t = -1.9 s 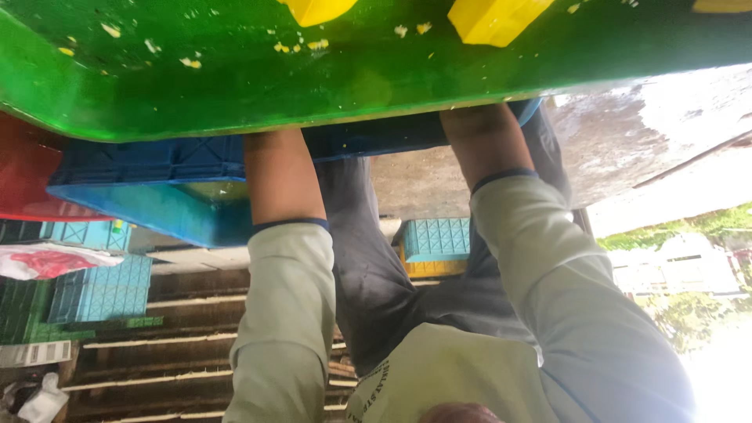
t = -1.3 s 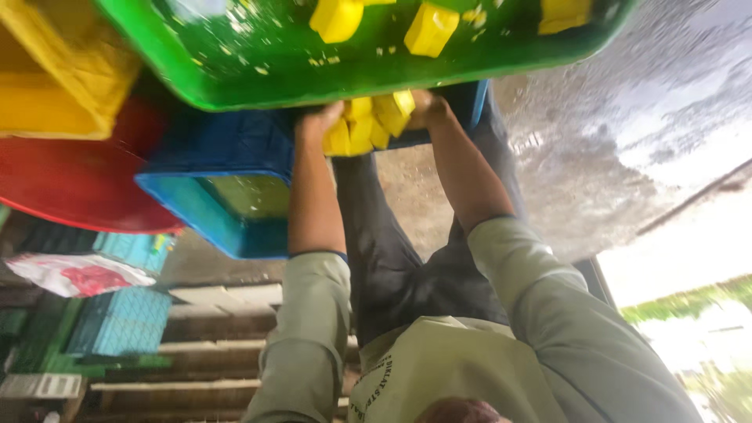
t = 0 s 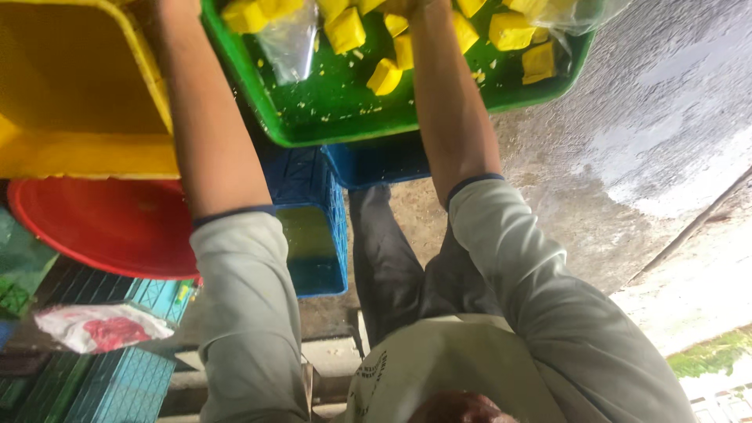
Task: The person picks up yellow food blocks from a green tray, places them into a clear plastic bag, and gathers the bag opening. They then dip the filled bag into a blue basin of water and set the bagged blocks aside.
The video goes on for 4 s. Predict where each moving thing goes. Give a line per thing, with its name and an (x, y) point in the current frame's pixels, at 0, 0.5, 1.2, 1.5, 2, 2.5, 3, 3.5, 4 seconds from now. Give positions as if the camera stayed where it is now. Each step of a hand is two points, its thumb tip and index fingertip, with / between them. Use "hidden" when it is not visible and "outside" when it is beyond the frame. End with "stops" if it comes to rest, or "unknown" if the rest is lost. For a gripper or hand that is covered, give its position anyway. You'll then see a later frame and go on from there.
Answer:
stack of clear plastic bags: (288, 45) (278, 31) (296, 152) (290, 165) (332, 110) stops
clear plastic bag: hidden hidden hidden hidden (223, 339) (311, 404) (379, 310) (374, 268) (389, 266)

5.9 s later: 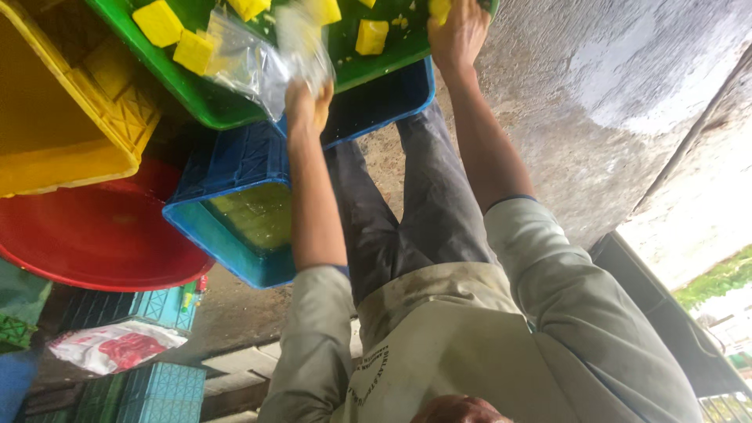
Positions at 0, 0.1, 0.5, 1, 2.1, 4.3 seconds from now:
clear plastic bag: (303, 49) (294, 41) (302, 73) (315, 71) (356, 43) (350, 47)
yellow food blocks: (439, 9) (426, 13) (373, 28) (371, 23) (367, 115) (342, 55)
left hand: (320, 54)/(312, 38) (308, 33)/(307, 25) (309, 91)/(299, 71) (319, 92)/(298, 68) (339, 96)/(367, 79) (343, 43)/(332, 26)

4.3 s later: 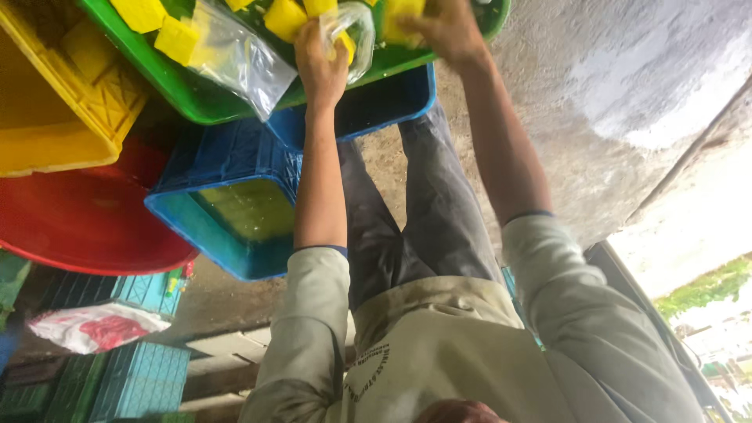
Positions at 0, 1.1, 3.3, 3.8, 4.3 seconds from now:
clear plastic bag: (351, 39) (360, 39) (380, 52) (378, 36) (377, 36)
yellow food blocks: (343, 47) (356, 42) (362, 45) hidden hidden
yellow food blocks: (402, 20) hidden (397, 37) hidden hidden
left hand: (345, 34)/(334, 15) (359, 29)/(345, 13) (364, 67)/(343, 30) (350, 57)/(343, 31) (358, 50)/(359, 45)

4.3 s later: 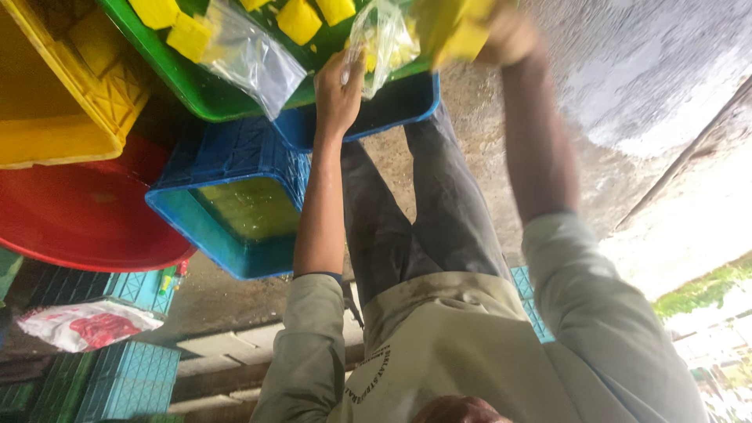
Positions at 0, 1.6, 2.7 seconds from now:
clear plastic bag: (383, 45) (388, 62) (390, 67)
yellow food blocks: (454, 28) (397, 70) (388, 56)
left hand: (364, 57)/(364, 53) (385, 51)/(380, 29) (392, 58)/(384, 31)
right hand: (453, 33)/(430, 4) (418, 49)/(415, 41) (426, 43)/(421, 20)

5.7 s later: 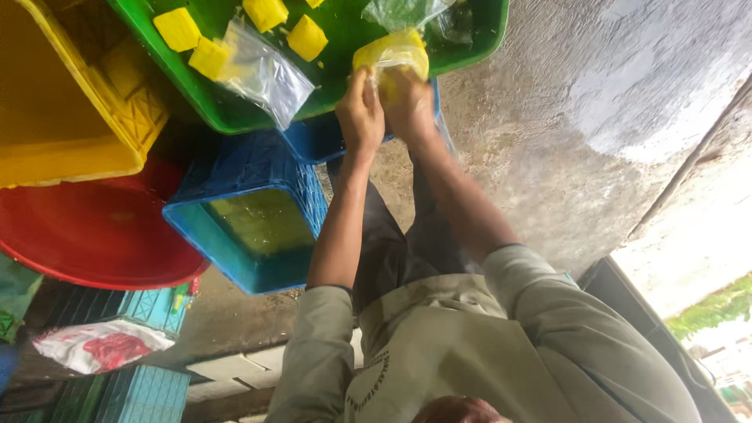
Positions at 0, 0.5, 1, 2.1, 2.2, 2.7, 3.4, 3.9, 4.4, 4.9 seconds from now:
stack of clear plastic bags: (266, 74) (266, 74) (266, 74) outside (363, 16) (266, 45) outside outside stops
clear plastic bag: (391, 63) (406, 59) (403, 31) (386, 27) stops
clear plastic bag: hidden hidden hidden hidden hidden (176, 50) (169, 226) (134, 181) (212, 279) (223, 295)
left hand: (369, 80)/(366, 68) (405, 76)/(389, 43) (429, 54)/(383, 15) (375, 61)/(388, 56) (340, 111)/(358, 98) (213, 114)/(193, 97) (185, 272)/(171, 221) (136, 248)/(108, 221) (199, 291)/(137, 282) (256, 277)/(208, 279)
right hand: (382, 86)/(388, 74) (415, 80)/(421, 53) (465, 54)/(460, 41) (443, 52)/(432, 54) (405, 56)/(405, 59) (279, 18)/(302, 20) (229, 53)/(243, 12) (202, 133)/(227, 126) (235, 269)/(176, 273) (263, 302)/(238, 318)

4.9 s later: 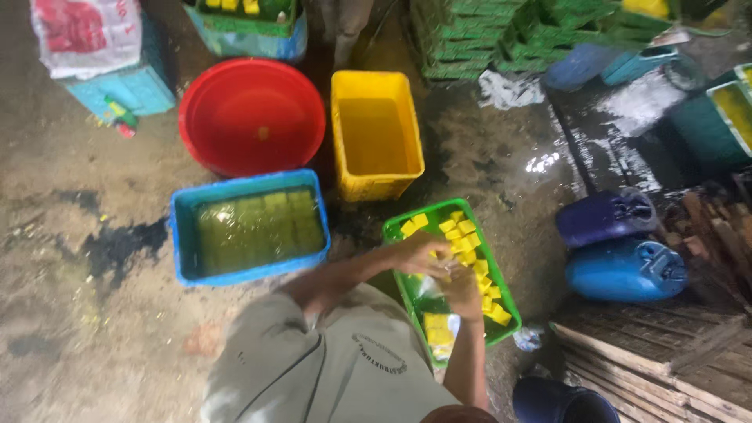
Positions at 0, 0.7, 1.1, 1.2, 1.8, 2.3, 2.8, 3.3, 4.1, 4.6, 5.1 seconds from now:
clear plastic bag: (442, 263) (433, 234) (438, 227) (436, 227) (460, 263) (433, 275) (394, 318) (376, 288) (390, 264) (391, 287) (387, 288)
left hand: (440, 274)/(438, 258) (415, 236)/(414, 212) (415, 212)/(422, 198) (423, 206)/(429, 194) (442, 232)/(453, 219) (422, 255)/(431, 235) (389, 297)/(393, 290) (372, 276)/(380, 272) (387, 257)/(385, 251) (393, 281)/(392, 272) (388, 283)/(387, 274)
right hand: (438, 276)/(433, 266) (444, 250)/(449, 257) (460, 259)/(460, 259) (456, 265)/(456, 260) (474, 291)/(481, 256) (439, 290)/(444, 270) (411, 328)/(420, 319) (391, 294)/(392, 290) unknown

